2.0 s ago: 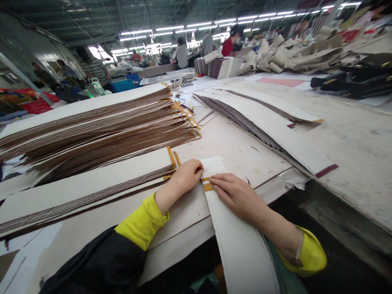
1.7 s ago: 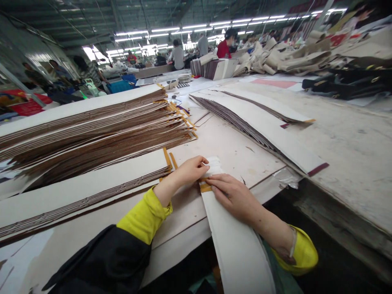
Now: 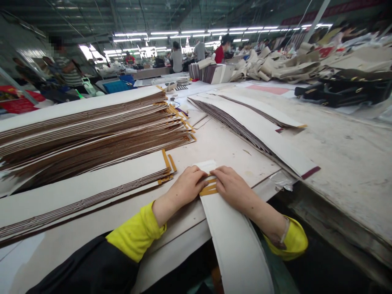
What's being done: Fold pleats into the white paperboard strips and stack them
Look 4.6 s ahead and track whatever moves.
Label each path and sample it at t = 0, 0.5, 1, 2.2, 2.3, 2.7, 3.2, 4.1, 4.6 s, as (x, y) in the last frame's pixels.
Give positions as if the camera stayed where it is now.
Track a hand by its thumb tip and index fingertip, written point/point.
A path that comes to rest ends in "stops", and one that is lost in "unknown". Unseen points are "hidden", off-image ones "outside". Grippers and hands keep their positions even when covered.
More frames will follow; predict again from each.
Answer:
bundle of white strips with yellow tips: (236, 249) (236, 248) (235, 246) (235, 244) (236, 244) (233, 243) (234, 242) (233, 245) (232, 240)
left hand: (208, 183)/(209, 179) (204, 185)/(205, 180) (198, 187)/(200, 180) (196, 167)/(197, 169) (199, 165)/(200, 166) (210, 171)/(215, 165) (213, 172)/(215, 176) (201, 177)/(203, 172) (200, 178)/(202, 176)
right hand: (219, 180)/(210, 176) (211, 179)/(210, 182) (203, 182)/(200, 182) (208, 182)/(202, 182) (209, 182)/(203, 183) (212, 181)/(208, 186) (224, 177)/(219, 167) (210, 175)/(206, 172) (207, 175)/(204, 177)

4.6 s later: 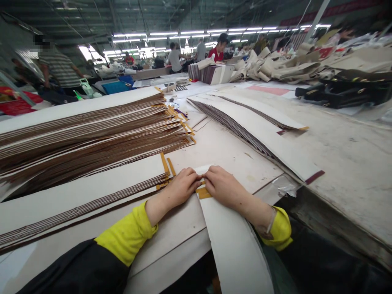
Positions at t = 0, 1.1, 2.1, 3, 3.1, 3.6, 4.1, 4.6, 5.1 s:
bundle of white strips with yellow tips: (234, 251) (233, 246) (233, 247) (234, 248) (235, 250) (236, 251) (235, 256) (232, 257) (232, 266)
left hand: (200, 183)/(202, 180) (208, 165)/(205, 166) (210, 171)/(213, 173) (200, 177)/(202, 172) (200, 177)/(201, 176) (198, 183)/(200, 178) (212, 223)/(199, 190) (210, 223)/(204, 195) (211, 227)/(205, 203)
right hand: (207, 180)/(204, 182) (209, 181)/(202, 182) (217, 176)/(215, 163) (209, 174)/(202, 170) (208, 175)/(202, 171) (209, 176)/(202, 171) (212, 172)/(206, 164) (221, 161)/(218, 154) (233, 221)/(227, 198)

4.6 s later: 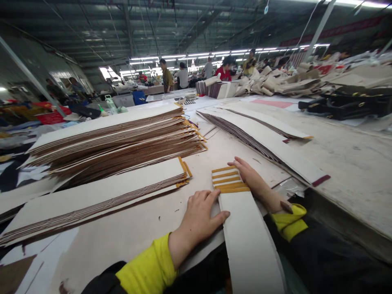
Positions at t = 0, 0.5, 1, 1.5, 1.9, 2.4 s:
bundle of white strips with yellow tips: (249, 245) (250, 249) outside (191, 201) (173, 219) (156, 223)
left hand: (227, 214)/(220, 192) (229, 217)/(221, 198) outside/(357, 263) (198, 216)/(210, 185) (195, 220)/(194, 197) (201, 211)/(196, 191)
right hand: (234, 163)/(230, 158) (248, 209)/(241, 195) unknown

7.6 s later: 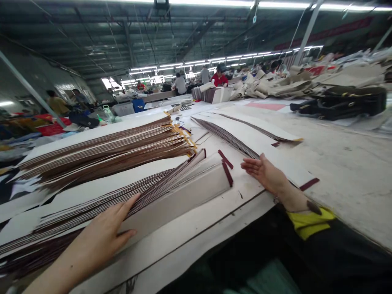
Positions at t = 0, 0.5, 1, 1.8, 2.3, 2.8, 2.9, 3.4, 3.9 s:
bundle of white strips with maroon edges: (122, 225) (129, 222) (129, 220) (120, 222) (121, 222) (125, 218) (125, 218) (124, 217) (121, 222)
left hand: (130, 224)/(137, 195) (141, 225)/(142, 203) (152, 213)/(149, 191) (155, 211)/(153, 188) (155, 212)/(153, 188) (156, 214)/(154, 190) (157, 214)/(154, 189) (156, 214)/(154, 189) (161, 208)/(160, 188)
right hand: (262, 153)/(248, 158) (246, 148)/(232, 153) (234, 160)/(219, 162) (217, 172)/(205, 172) (202, 182)/(198, 179) (202, 181)/(203, 180) (202, 180)/(203, 178) (204, 178)/(206, 175) (229, 172)/(212, 169)

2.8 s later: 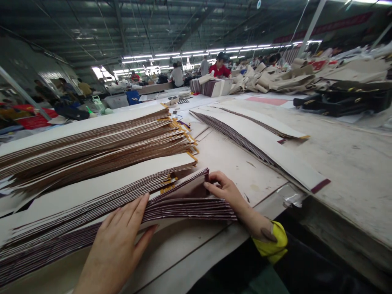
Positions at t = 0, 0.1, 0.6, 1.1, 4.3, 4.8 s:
bundle of white strips with maroon edges: (113, 234) (114, 234) (113, 233) (107, 244) (307, 277) (297, 258)
left hand: (153, 225)/(150, 196) (153, 225)/(150, 196) (153, 225)/(150, 196) (158, 219)/(158, 194) (235, 212)/(244, 213) (242, 190)/(225, 167)
right hand: (206, 185)/(207, 183) (206, 183)/(207, 180) (208, 181)/(210, 176) (241, 177)/(218, 171) unknown

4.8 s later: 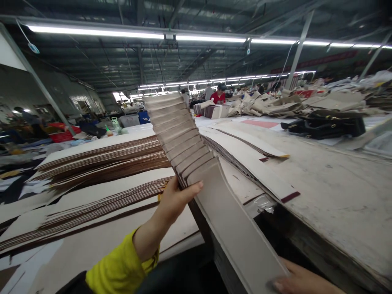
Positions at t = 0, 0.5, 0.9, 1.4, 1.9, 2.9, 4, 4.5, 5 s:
bundle of white strips with maroon edges: (239, 233) (297, 199) (280, 200) (266, 195) (263, 195) (266, 195) (270, 200) (271, 200) (268, 197)
left hand: (202, 183)/(198, 172) (232, 171)/(229, 170) (228, 179)/(232, 181) (228, 191)/(230, 183) (224, 188)/(230, 186) (198, 174)/(199, 173) (202, 174)/(205, 174) (201, 175)/(202, 175) (192, 159)/(196, 157)
right hand: outside/(255, 272) (354, 183)/(346, 193) (244, 192)/(242, 173) (241, 199)/(238, 178) (238, 198)/(236, 178) (238, 197)/(237, 177) (242, 198)/(241, 177) stops

